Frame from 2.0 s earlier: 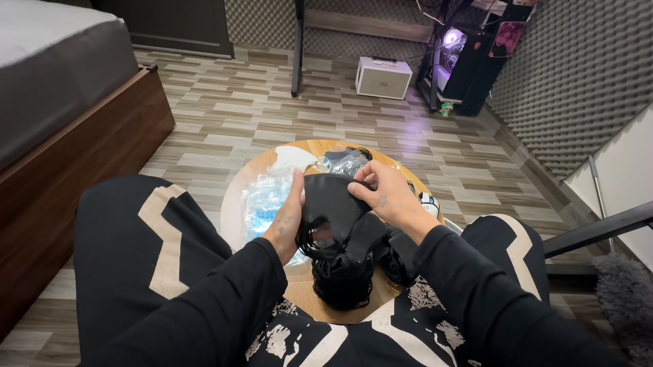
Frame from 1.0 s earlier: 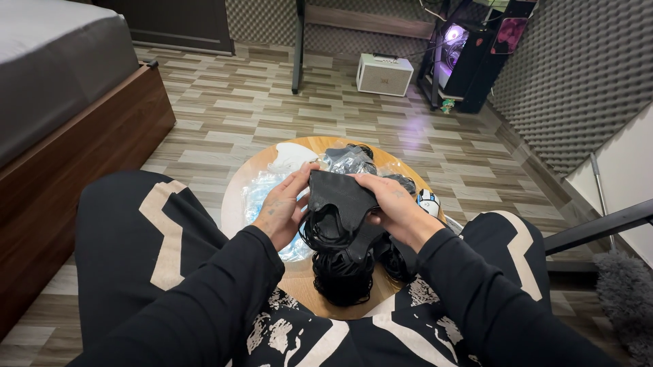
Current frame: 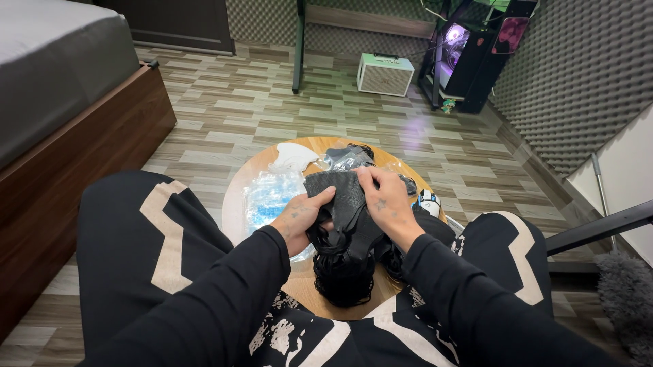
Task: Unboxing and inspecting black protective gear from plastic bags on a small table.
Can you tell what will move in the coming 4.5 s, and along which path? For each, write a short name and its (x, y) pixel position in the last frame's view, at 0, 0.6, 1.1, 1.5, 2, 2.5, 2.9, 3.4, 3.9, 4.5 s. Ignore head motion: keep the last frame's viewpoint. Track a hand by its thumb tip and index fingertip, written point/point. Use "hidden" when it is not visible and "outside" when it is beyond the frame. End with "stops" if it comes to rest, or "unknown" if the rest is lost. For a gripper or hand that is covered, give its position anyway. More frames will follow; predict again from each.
stack of black face masks: (337, 202) (323, 198) (322, 197) (317, 194) (325, 199) (337, 206) (338, 209) (336, 209) (338, 209) (317, 201)
black face mask: hidden (353, 227) (358, 223) (376, 232) (337, 206) (342, 211) hidden hidden hidden hidden
left hand: (333, 186)/(332, 199) (316, 185)/(310, 191) (315, 185)/(305, 190) (308, 184)/(302, 188) (332, 194)/(329, 195) (330, 184)/(333, 194) (313, 171)/(321, 172) (309, 167)/(318, 176) (337, 195)/(330, 201) (314, 188)/(302, 190)
right hand: (363, 160)/(355, 184) (363, 231)/(372, 210) (376, 212)/(381, 207) (398, 208)/(393, 205) (351, 192)/(357, 186) (354, 179)/(351, 184) (356, 187)/(346, 195) (353, 181)/(343, 194) (356, 175)/(345, 184) (366, 228)/(374, 209)

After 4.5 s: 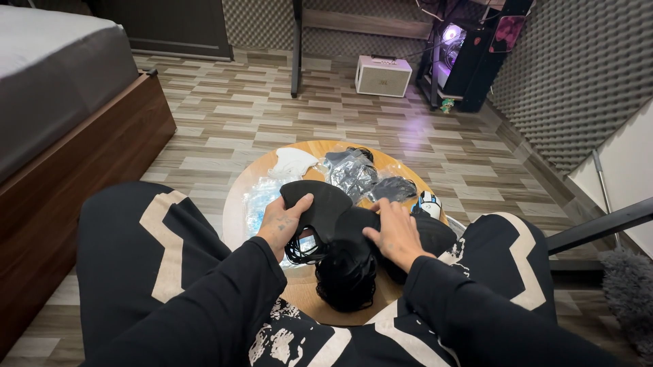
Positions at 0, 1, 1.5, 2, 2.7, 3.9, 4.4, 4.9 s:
stack of black face masks: (317, 206) (321, 196) (331, 207) (341, 218) (340, 217) (322, 210) stops
black face mask: (354, 228) (336, 214) (337, 214) (342, 220) hidden hidden hidden hidden
black face mask: hidden hidden hidden hidden hidden (358, 232) (363, 226) (393, 211)
left hand: (313, 193)/(302, 195) (325, 198)/(322, 198) (307, 162)/(312, 182) (328, 182)/(322, 184) (314, 181)/(323, 185) (314, 204)/(310, 211) stops
right hand: (367, 231)/(375, 212) (354, 195)/(357, 190) (356, 195)/(361, 192) (357, 192)/(352, 197) (355, 195)/(348, 201) (366, 238)/(377, 215) (378, 217)/(382, 212) (415, 191)/(412, 191)

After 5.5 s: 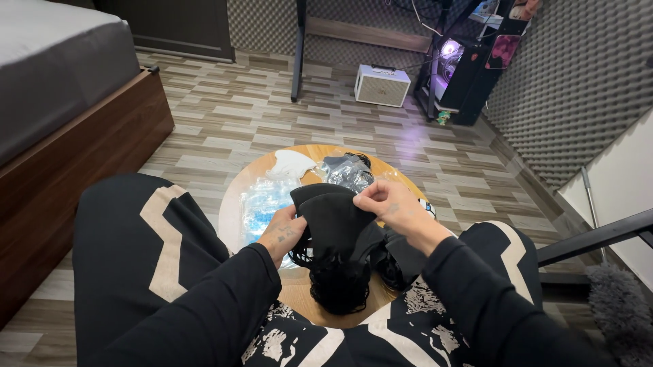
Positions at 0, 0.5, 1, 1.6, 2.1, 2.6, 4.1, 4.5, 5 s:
stack of black face masks: (314, 201) (331, 210) (338, 218) (334, 217) (330, 214) (328, 213) (314, 206) (317, 207) (332, 216)
black face mask: hidden hidden hidden hidden hidden hidden (358, 247) (334, 218) (337, 220)
left hand: (322, 207)/(318, 213) (309, 172)/(319, 200) (317, 177)/(315, 187) (307, 183)/(314, 187) (301, 171)/(316, 181) (318, 202)/(307, 202) (306, 198)/(295, 198) (316, 206)/(308, 200) (318, 194)/(308, 194)
right hand: (356, 202)/(361, 202) (359, 199)/(366, 202) (353, 196)/(348, 202) (349, 193)/(341, 208) (345, 191)/(338, 204) (372, 186)/(358, 203) (377, 223)/(375, 226) (347, 201)/(355, 201) (350, 195)/(356, 195)

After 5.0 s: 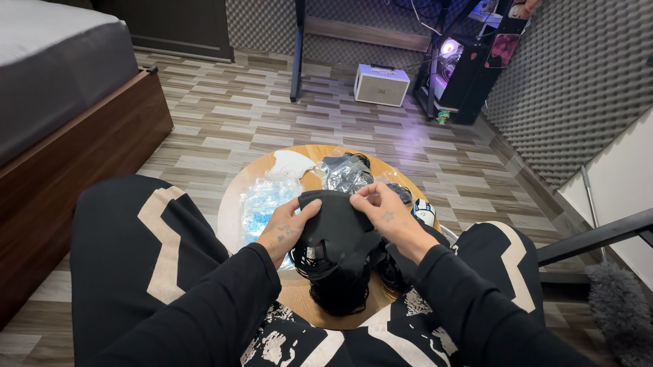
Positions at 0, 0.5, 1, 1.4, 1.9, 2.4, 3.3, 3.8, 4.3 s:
stack of black face masks: (333, 219) (335, 222) (334, 221) (337, 222) (334, 216) (333, 217) (333, 217) (330, 213) (316, 204)
black face mask: hidden hidden hidden hidden hidden hidden (366, 238) (378, 222) (361, 240)
left hand: (319, 197)/(308, 196) (311, 187)/(317, 185) (307, 187)/(315, 188) (332, 204)/(329, 216) (329, 207)/(320, 213) (329, 208)/(321, 213) (329, 208)/(321, 213) (326, 204)/(319, 212) (315, 199)/(305, 207)
right hand: (351, 198)/(357, 198) (354, 203)/(346, 208) (352, 196)/(338, 194) (350, 197)/(338, 194) (385, 182)/(364, 195) (358, 242)/(375, 224) (367, 238)/(377, 231) (395, 215)/(400, 211) (383, 217)/(375, 215)

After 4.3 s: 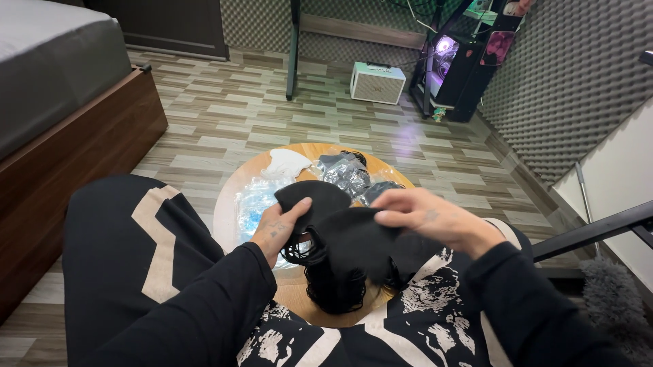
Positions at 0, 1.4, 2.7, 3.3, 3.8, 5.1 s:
stack of black face masks: (312, 203) (333, 219) (334, 214) (305, 209) (307, 213) (313, 202)
black face mask: (356, 239) (335, 221) hidden hidden hidden hidden
left hand: (310, 198)/(301, 206) (321, 191)/(319, 200) (327, 203)/(324, 207) (302, 204)/(295, 209) (303, 207)/(295, 212) (313, 201)/(300, 206)
right hand: (379, 215)/(371, 214) (344, 194)/(342, 193) (345, 188)/(341, 186) (355, 229)/(361, 218) (359, 247)/(369, 225) (366, 210)/(364, 213)

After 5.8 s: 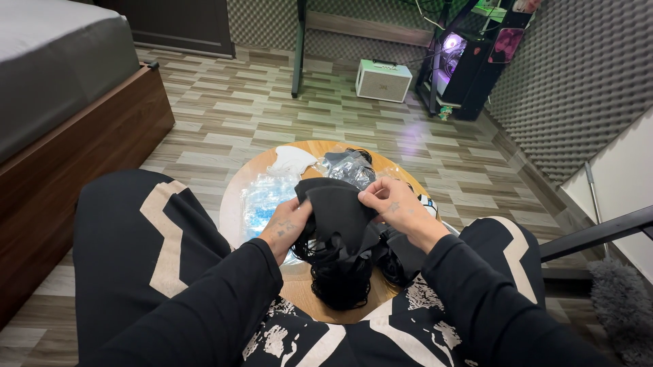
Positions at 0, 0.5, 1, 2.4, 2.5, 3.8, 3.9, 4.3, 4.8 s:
stack of black face masks: (322, 200) (335, 211) (339, 213) (357, 195) (359, 195) (361, 207) (362, 206) (362, 201) (386, 178)
clear plastic bag: (266, 206) (266, 206) (266, 206) (266, 206) (266, 206) (290, 192) (297, 174) (336, 99) (364, 96)
left hand: (317, 190)/(321, 204) (325, 194)/(322, 198) (317, 179)/(322, 176) (256, 201)/(243, 200) (257, 220)/(243, 221) (281, 195)/(285, 176) (284, 183)/(291, 170) (305, 158)/(305, 147) (319, 166)/(315, 165)
right hand: (360, 198)/(365, 198) (349, 190)/(351, 188) (356, 189)/(350, 198) (365, 192)/(368, 191) (367, 191)/(370, 191) (367, 200)/(369, 205) (369, 200)/(370, 205) (371, 196)/(370, 197) (395, 174)/(396, 167)

